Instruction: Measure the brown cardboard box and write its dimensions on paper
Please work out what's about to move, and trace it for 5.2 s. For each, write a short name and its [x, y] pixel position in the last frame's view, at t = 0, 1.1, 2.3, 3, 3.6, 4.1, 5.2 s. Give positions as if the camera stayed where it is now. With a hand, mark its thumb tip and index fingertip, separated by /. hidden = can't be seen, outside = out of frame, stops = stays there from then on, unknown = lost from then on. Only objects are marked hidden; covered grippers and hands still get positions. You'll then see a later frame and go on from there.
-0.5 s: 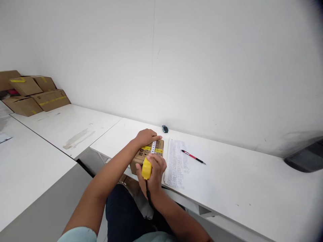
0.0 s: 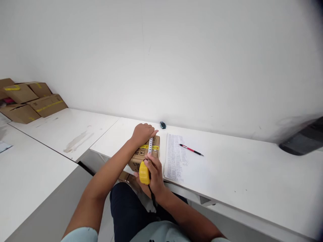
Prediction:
small brown cardboard box with yellow tape: [144, 152] [148, 151] [154, 146] stops
yellow tape measure: [144, 172] [149, 170] [193, 125] [166, 133] [170, 134] [231, 191] [175, 161]
left hand: [157, 130]/[151, 135] [127, 142]/[130, 143] [98, 168]/[96, 180] [139, 156]/[138, 169] [142, 156]/[139, 168] [157, 199]/[148, 210] [176, 158]/[171, 162]
right hand: [139, 171]/[144, 161] [145, 176]/[149, 167] [192, 127]/[191, 128] [166, 141]/[163, 137] [170, 140]/[167, 136] [223, 192]/[214, 176] [204, 148]/[201, 150]

